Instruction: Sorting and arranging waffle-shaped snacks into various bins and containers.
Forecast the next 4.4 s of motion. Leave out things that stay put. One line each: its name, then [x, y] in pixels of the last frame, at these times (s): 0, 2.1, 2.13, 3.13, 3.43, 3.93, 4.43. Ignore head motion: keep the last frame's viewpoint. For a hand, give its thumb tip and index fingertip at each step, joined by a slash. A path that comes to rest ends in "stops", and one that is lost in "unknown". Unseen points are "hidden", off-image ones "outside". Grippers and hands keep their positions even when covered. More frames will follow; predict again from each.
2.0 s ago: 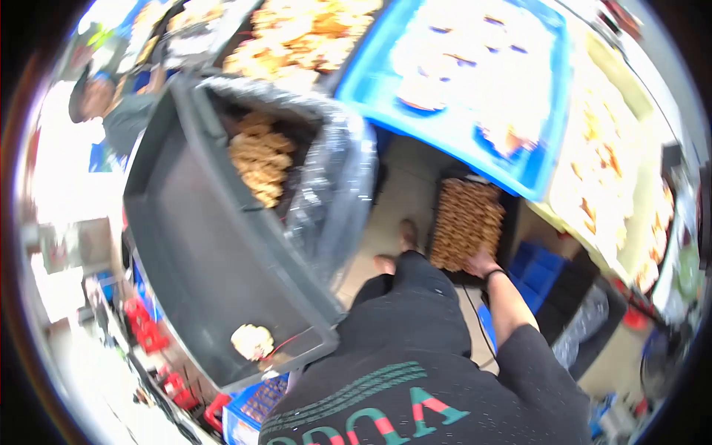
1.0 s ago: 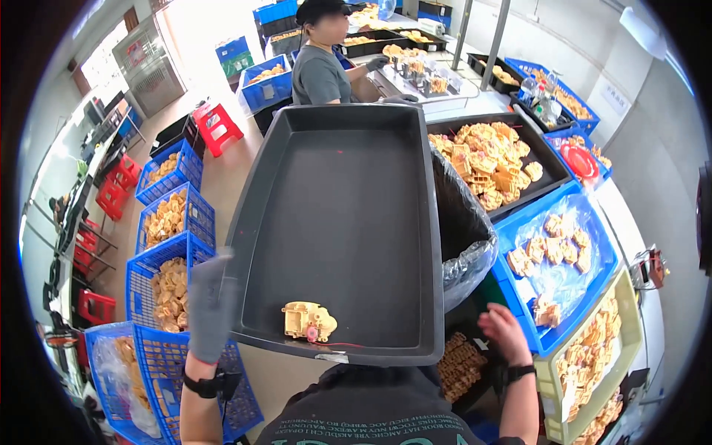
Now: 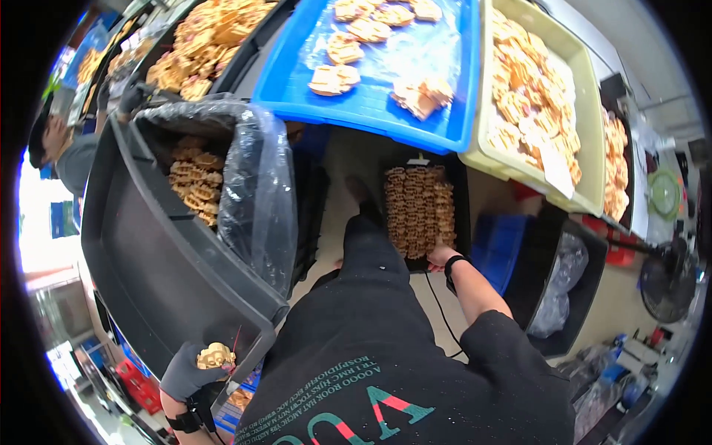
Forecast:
black tray full of tan parts: [214, 47] [220, 44] [220, 44] [185, 36] [144, 77] [121, 323] [190, 367]
tan waffle-shaped part: [216, 356] outside outside outside outside [128, 50] [109, 252]
left hand: [226, 374]/[208, 358] [149, 87]/[143, 91] [148, 90]/[141, 93] [110, 92]/[105, 85] [64, 175]/[56, 168] outside outside
right hand: [426, 256]/[434, 237] outside outside outside outside unknown

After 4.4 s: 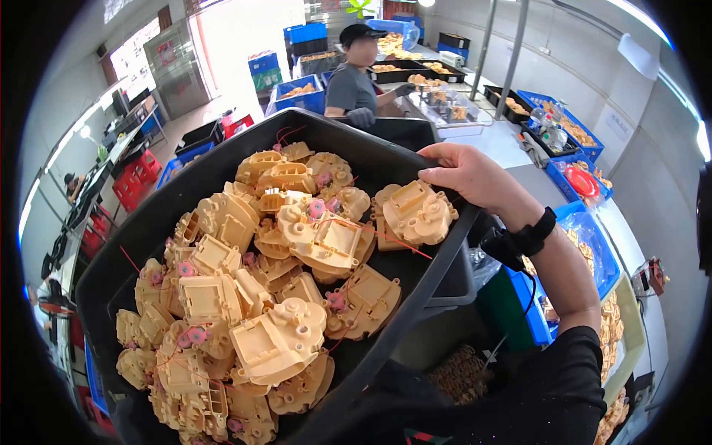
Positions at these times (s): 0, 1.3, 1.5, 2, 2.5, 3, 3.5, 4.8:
black tray full of tan parts: [273, 289] [264, 297] [259, 301] [257, 298] [261, 288] [252, 275] [236, 225] [245, 104]
tan waffle-shaped part: [418, 212] [396, 269] [391, 287] [395, 291] [389, 282] [366, 253] [337, 204] [308, 107]
left hand: [156, 388]/[149, 363] [112, 356]/[121, 358] [107, 349]/[111, 346] [101, 342]/[102, 329] [114, 366]/[109, 346] [125, 399]/[122, 386] [117, 346]/[113, 324] [162, 119]/[164, 120]
right hand: [422, 176]/[415, 167] [410, 239]/[410, 230] [403, 258]/[407, 248] [413, 263]/[418, 253] [408, 259]/[410, 249] [373, 229]/[374, 224] [348, 187]/[351, 186] [317, 101]/[320, 103]

